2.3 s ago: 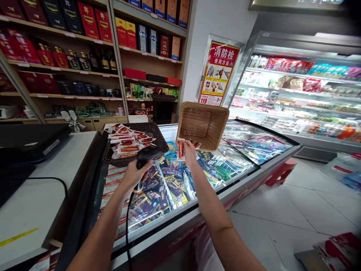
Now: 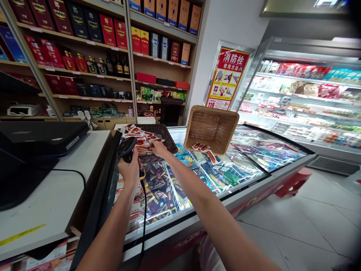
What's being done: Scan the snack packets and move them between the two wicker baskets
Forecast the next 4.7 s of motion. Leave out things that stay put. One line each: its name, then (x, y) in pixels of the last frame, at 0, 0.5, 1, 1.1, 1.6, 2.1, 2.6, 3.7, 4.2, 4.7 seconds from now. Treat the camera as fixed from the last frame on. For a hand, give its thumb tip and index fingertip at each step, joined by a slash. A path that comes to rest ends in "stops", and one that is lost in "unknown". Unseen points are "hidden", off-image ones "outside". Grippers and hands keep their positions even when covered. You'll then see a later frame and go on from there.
black barcode scanner: (127, 148) (141, 146) (143, 151) (144, 149) (165, 155) (165, 155) (165, 154) (161, 153) (125, 148) (135, 147)
red and white snack packet: hidden (169, 150) (160, 152) (163, 151) (183, 147) (185, 147) (185, 146) (206, 147) hidden hidden
left hand: (138, 148)/(134, 156) (156, 153)/(147, 155) (160, 157)/(150, 158) (160, 156)/(150, 157) (175, 168)/(165, 169) (175, 167)/(165, 169) (176, 165)/(165, 166) (169, 162)/(161, 165) (140, 148)/(132, 155) (148, 152)/(142, 156)
right hand: (150, 149)/(150, 148) (170, 135)/(172, 133) (161, 154)/(162, 157) (167, 152)/(165, 157) (189, 144)/(187, 148) (192, 144)/(189, 147) (192, 144)/(189, 146) (211, 147)/(211, 144) (153, 144)/(155, 144) unknown

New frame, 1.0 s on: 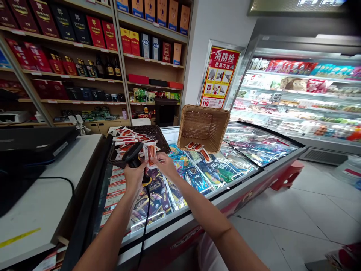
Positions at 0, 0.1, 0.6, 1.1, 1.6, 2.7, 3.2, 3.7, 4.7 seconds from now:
black barcode scanner: (133, 154) (134, 152) (156, 157) (156, 156) (155, 156) (151, 155) (113, 151) (125, 150) (156, 156)
red and white snack packet: (151, 154) (154, 153) (175, 147) (177, 147) (178, 146) (199, 146) hidden hidden hidden
left hand: (150, 158)/(141, 160) (150, 158)/(141, 159) (165, 170)/(156, 170) (166, 169)/(156, 170) (166, 167)/(157, 168) (160, 163)/(153, 167) (129, 151)/(122, 159) (137, 155)/(132, 159) (162, 165)/(155, 168)
right hand: (152, 156)/(154, 159) (158, 153)/(157, 159) (181, 144)/(180, 148) (183, 143)/(182, 147) (184, 144)/(182, 146) (205, 146)/(204, 142) (146, 146)/(148, 146) unknown

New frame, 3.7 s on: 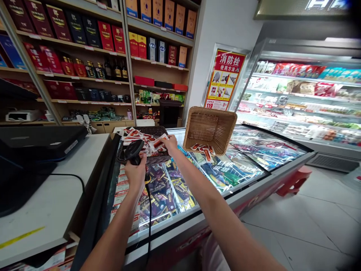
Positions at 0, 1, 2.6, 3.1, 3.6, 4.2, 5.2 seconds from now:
black barcode scanner: (134, 150) (163, 156) (118, 152) (137, 150) (154, 153) (160, 155) (126, 148)
red and white snack packet: hidden hidden hidden (170, 140) (186, 146) (182, 146) (196, 147)
left hand: (146, 154)/(140, 159) (169, 165)/(162, 168) (131, 153)/(126, 158) (148, 155)/(142, 160) (165, 159)/(157, 162) (167, 164)/(160, 166) (141, 151)/(133, 156)

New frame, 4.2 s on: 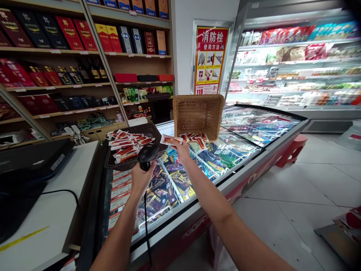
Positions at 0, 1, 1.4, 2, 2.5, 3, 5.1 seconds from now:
black barcode scanner: (148, 154) (108, 155) (98, 162) (105, 159) (126, 154) (140, 154) (146, 158)
red and white snack packet: (171, 141) (186, 139) hidden hidden hidden hidden hidden
red and white snack packet: hidden hidden hidden (138, 142) (164, 147) (172, 148) hidden
left hand: (156, 162)/(151, 166) (125, 155)/(118, 162) (114, 160)/(111, 167) (119, 160)/(116, 166) (138, 158)/(132, 163) (151, 159)/(145, 163) (155, 164)/(149, 166)
right hand: (171, 139)/(175, 140) (183, 138)/(185, 135) (136, 155)/(135, 153) (143, 139)/(142, 141) (169, 145)/(172, 143) (172, 145)/(174, 143) unknown

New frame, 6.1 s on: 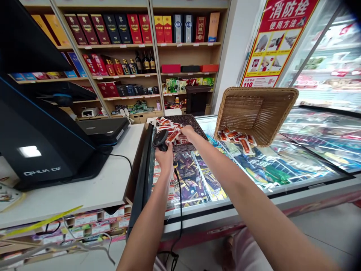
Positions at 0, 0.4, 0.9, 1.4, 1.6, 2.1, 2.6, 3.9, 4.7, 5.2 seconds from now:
black barcode scanner: (161, 139) (178, 139) (198, 149) (198, 148) (189, 140) (146, 136) (150, 138) (196, 148) (183, 139) (147, 136)
red and white snack packet: hidden (212, 141) (219, 150) (220, 151) (224, 142) hidden hidden hidden hidden hidden
red and white snack packet: hidden hidden hidden hidden hidden hidden hidden (224, 151) (239, 146) hidden
left hand: (171, 142)/(167, 145) (189, 145)/(182, 148) (203, 163)/(195, 160) (203, 161)/(194, 159) (195, 151)/(187, 153) (158, 138)/(153, 143) (161, 140)/(157, 144) (203, 162)/(193, 161) (193, 149)/(184, 151) (158, 138)/(153, 143)

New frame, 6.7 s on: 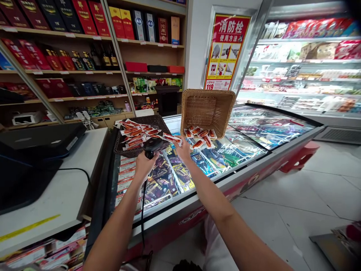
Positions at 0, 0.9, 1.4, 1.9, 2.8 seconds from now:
black barcode scanner: (153, 146) (157, 146) (134, 141) (101, 147) (120, 143)
red and white snack packet: (172, 139) (174, 137) (199, 142) hidden hidden
left hand: (158, 154)/(154, 156) (162, 153)/(156, 157) (146, 146)/(139, 150) (111, 151)/(110, 154) (131, 148)/(128, 150)
right hand: (173, 140)/(174, 138) (175, 138)/(177, 136) (207, 138)/(210, 137) (148, 140)/(148, 139) (163, 137)/(158, 134)

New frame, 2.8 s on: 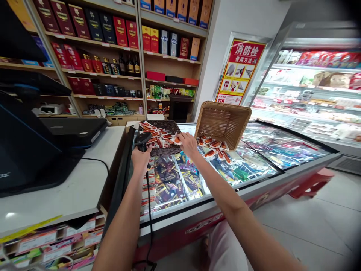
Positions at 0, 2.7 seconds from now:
right hand: (180, 141)/(175, 138) (157, 137)/(155, 138)

